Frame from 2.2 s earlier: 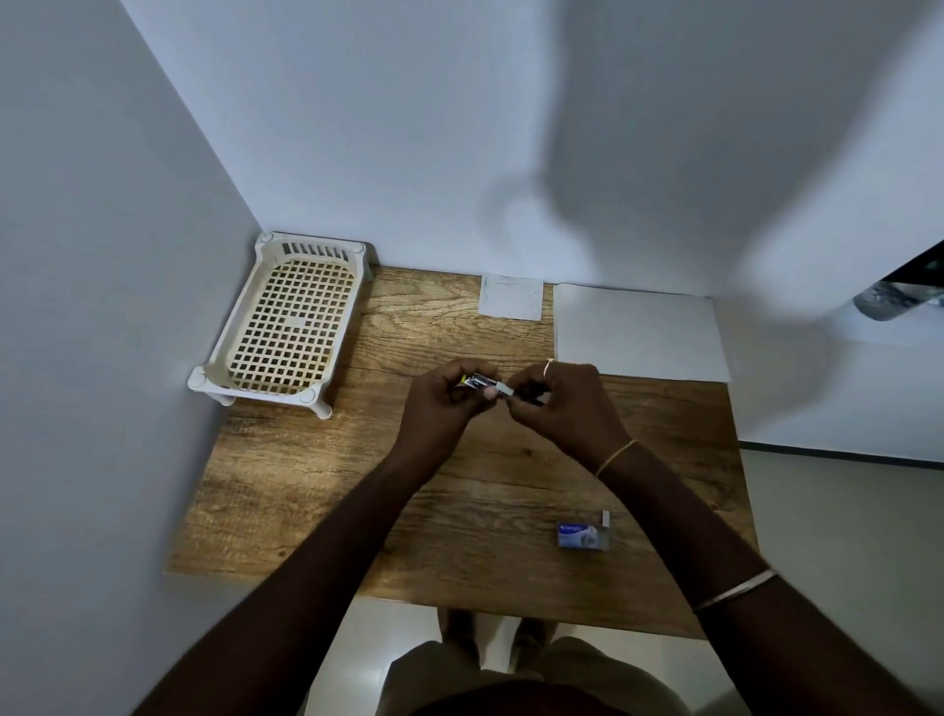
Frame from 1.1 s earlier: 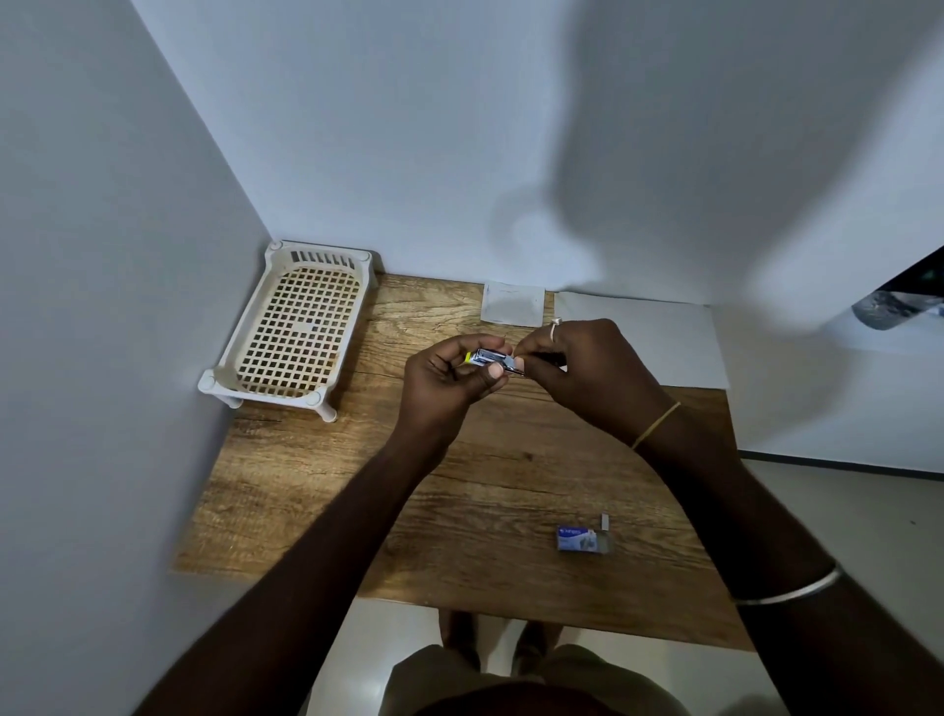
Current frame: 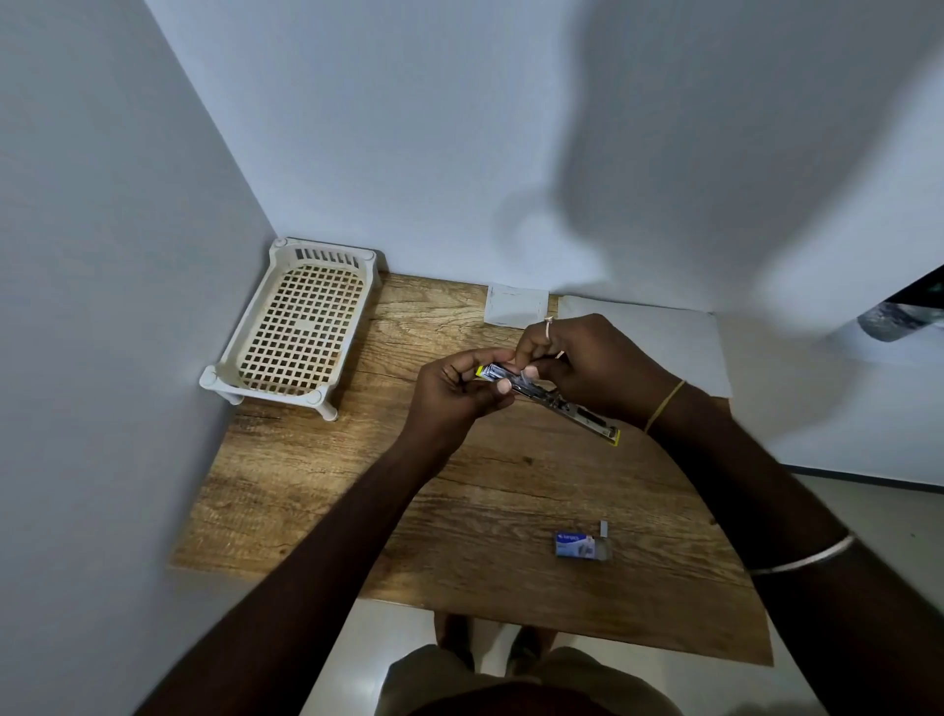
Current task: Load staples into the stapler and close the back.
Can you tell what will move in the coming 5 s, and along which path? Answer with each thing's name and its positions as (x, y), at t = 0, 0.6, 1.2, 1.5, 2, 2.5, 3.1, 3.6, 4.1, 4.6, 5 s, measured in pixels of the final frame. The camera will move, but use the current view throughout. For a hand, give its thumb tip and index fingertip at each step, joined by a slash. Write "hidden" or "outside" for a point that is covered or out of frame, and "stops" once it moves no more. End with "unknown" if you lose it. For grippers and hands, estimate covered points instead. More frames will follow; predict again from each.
small metal stapler with yellow tips: (534, 391) (533, 400) (523, 397) (495, 380) (494, 378) (493, 378) (502, 379) (504, 373) stops
left hand: (506, 386)/(509, 359) (503, 390)/(505, 363) (496, 393)/(497, 363) (496, 392)/(493, 366) (491, 386)/(486, 359) (494, 385)/(492, 355) (500, 387)/(500, 355) (496, 375)/(496, 347) (489, 368)/(487, 342) stops
right hand: (530, 373)/(520, 371) (522, 377)/(503, 379) (511, 389)/(504, 366) (511, 384)/(497, 358) (517, 394)/(512, 381) (508, 390)/(499, 382) (516, 393)/(505, 384) (521, 384)/(518, 379) (529, 386)/(528, 379) (521, 385)/(522, 382) (524, 387)/(517, 373)

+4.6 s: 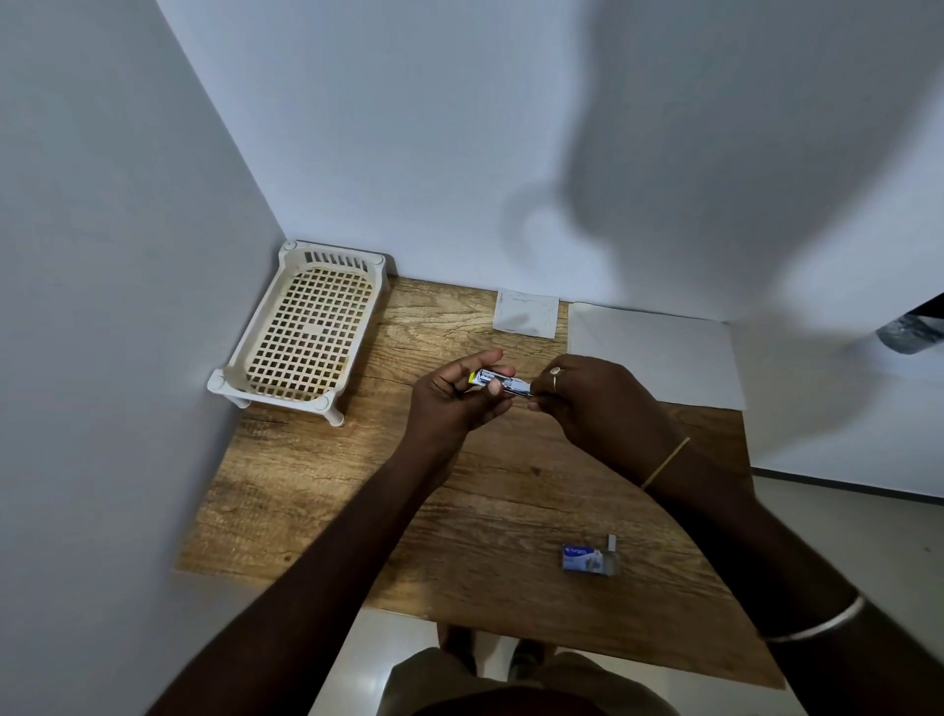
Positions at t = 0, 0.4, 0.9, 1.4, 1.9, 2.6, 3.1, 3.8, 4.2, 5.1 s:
right hand: (531, 397)/(532, 394) (534, 399)/(526, 385) (529, 390)/(525, 383) (533, 391)/(531, 386) (525, 395)/(521, 375) (550, 385)/(536, 385) (543, 376)/(537, 369) (533, 355)/(528, 353) (528, 364)/(514, 353) (548, 387)/(538, 390)

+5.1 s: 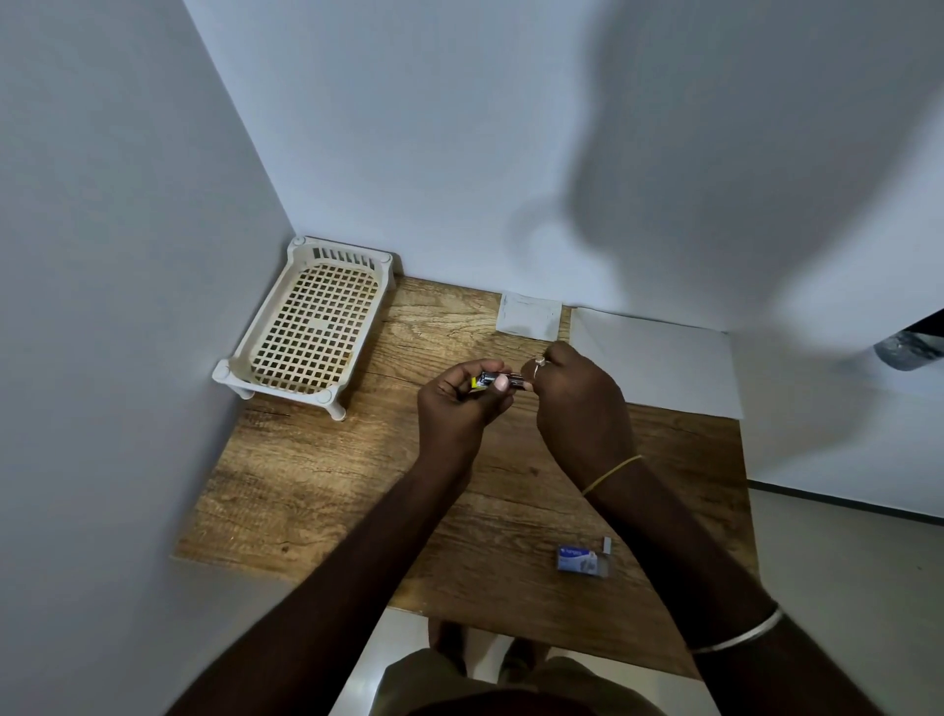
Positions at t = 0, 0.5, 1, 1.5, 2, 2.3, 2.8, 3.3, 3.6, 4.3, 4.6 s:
small metal stapler with yellow tips: (504, 382) (496, 385) (507, 382) (504, 374) (500, 374) (500, 374) (497, 371) (493, 367) (489, 370) (501, 373) (497, 374)
right hand: (550, 387)/(540, 389) (523, 368)/(515, 359) (522, 366)/(509, 362) (524, 377)/(519, 361) (515, 378)/(513, 338) (511, 382)/(512, 340) (523, 378)/(529, 373) (527, 361)/(526, 361) (524, 371)/(515, 365) (521, 376)/(510, 360) (520, 384)/(509, 367)

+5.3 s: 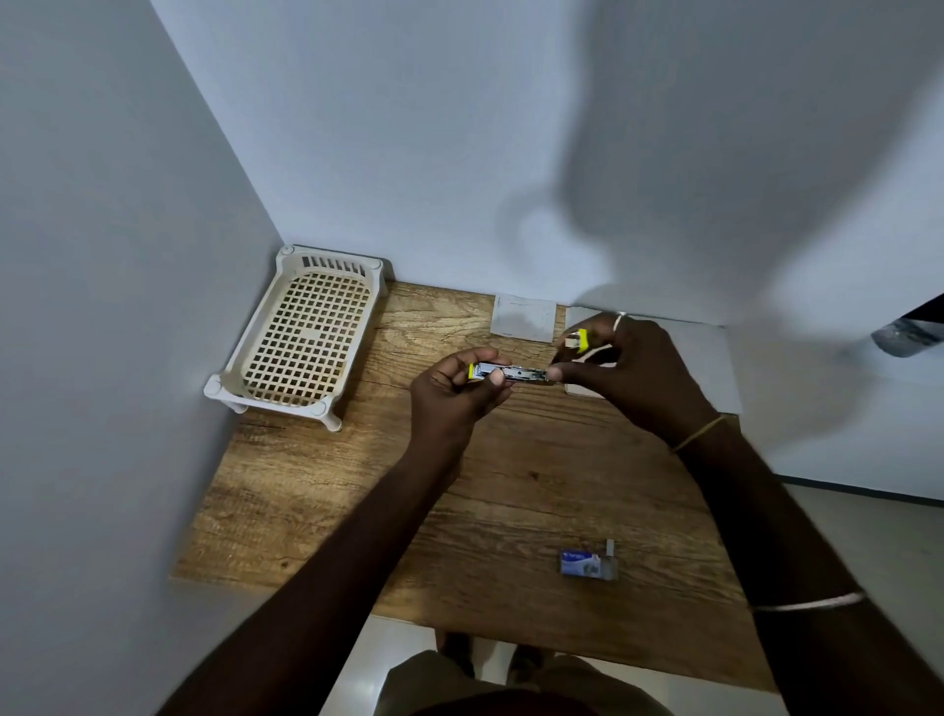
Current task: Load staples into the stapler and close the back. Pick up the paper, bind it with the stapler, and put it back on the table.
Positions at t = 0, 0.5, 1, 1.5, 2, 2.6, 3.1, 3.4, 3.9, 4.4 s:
small metal stapler with yellow tips: (524, 373) (514, 375) (534, 391) (538, 451) (554, 481) (548, 485) (557, 491) stops
small white paper: (524, 317) (524, 317) (524, 317) (524, 317) (524, 317) (524, 317) (524, 317) (526, 317) (522, 352) (517, 427)
left hand: (501, 376)/(497, 359) (498, 368)/(507, 366) (529, 411)/(522, 386) (527, 472)/(529, 435) (542, 508)/(542, 464) (547, 503)/(529, 439) (496, 390)/(494, 338) (508, 388)/(501, 325) (504, 430)/(497, 370) (494, 508)/(489, 448)
right hand: (547, 372)/(557, 351) (520, 375)/(517, 364) (525, 412)/(525, 379) (548, 463)/(542, 444) (563, 496)/(555, 477) (548, 486)/(561, 452) (517, 390)/(535, 345) (511, 379)/(533, 334) (514, 409)/(530, 377) (520, 479)/(528, 452)

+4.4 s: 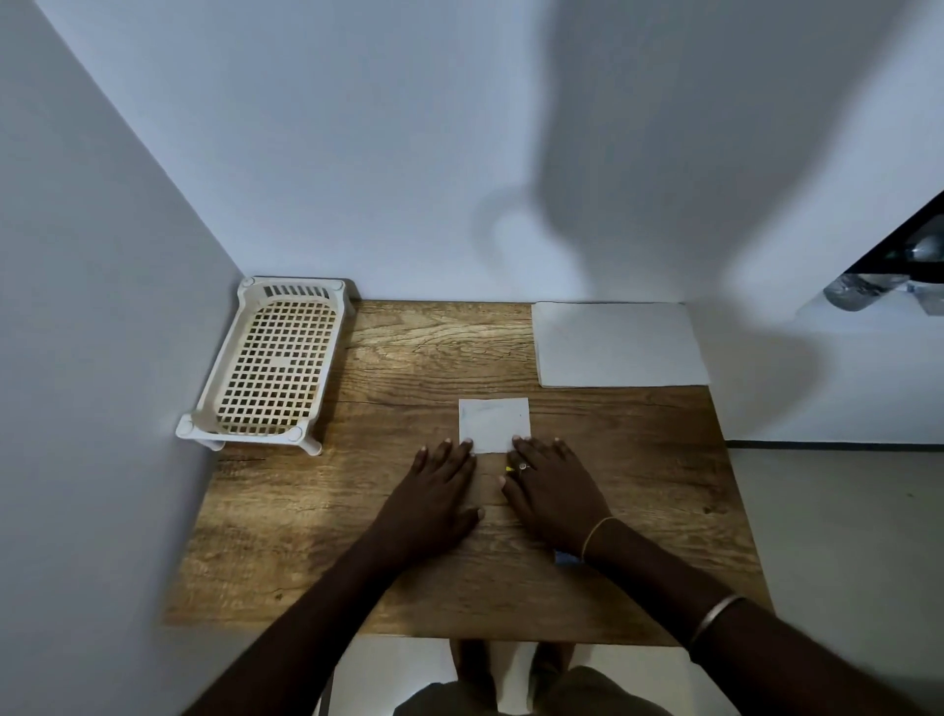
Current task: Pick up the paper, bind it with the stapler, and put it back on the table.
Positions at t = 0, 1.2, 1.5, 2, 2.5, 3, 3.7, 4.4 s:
small metal stapler with yellow tips: (510, 471) (510, 471) (510, 471) (510, 471) (523, 489) (501, 457) (498, 441) (496, 443)
small white paper: (494, 425) (496, 428) (497, 404) (487, 385) stops
left hand: (483, 509)/(472, 450) (466, 443)/(456, 432) (467, 414)/(468, 413) (468, 401)/(467, 394) (465, 403)/(464, 394) (467, 399)/(465, 392) (471, 403)/(471, 398) (494, 406)/(488, 401)
right hand: (505, 476)/(510, 450) (520, 447)/(523, 444) (528, 427)/(531, 422) (556, 388)/(553, 389) (532, 496)/(526, 476) (501, 448)/(489, 448) (494, 426)/(487, 433) (491, 427)/(484, 435)

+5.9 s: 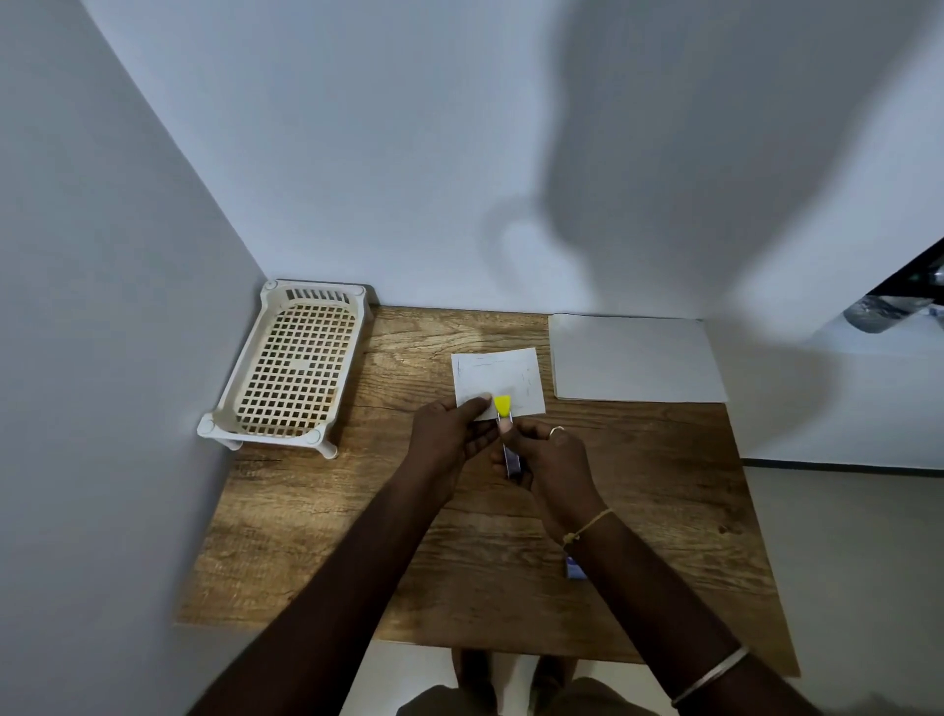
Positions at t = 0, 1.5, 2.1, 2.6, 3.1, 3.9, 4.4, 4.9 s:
small metal stapler with yellow tips: (507, 437) (545, 487) (547, 499) stops
left hand: (488, 401)/(492, 401) (491, 404)/(488, 400) (494, 401)/(486, 398) (499, 402)/(498, 399) (498, 396)/(495, 394) (491, 391)/(480, 395) (491, 393)/(474, 396) (506, 441)/(498, 406)
right hand: (498, 420)/(494, 426) (556, 501)/(551, 474) (562, 498)/(556, 486) (526, 431)/(520, 397) (546, 394)/(551, 387) (535, 389)/(541, 388) (535, 396)/(539, 400) (513, 438)/(520, 408)

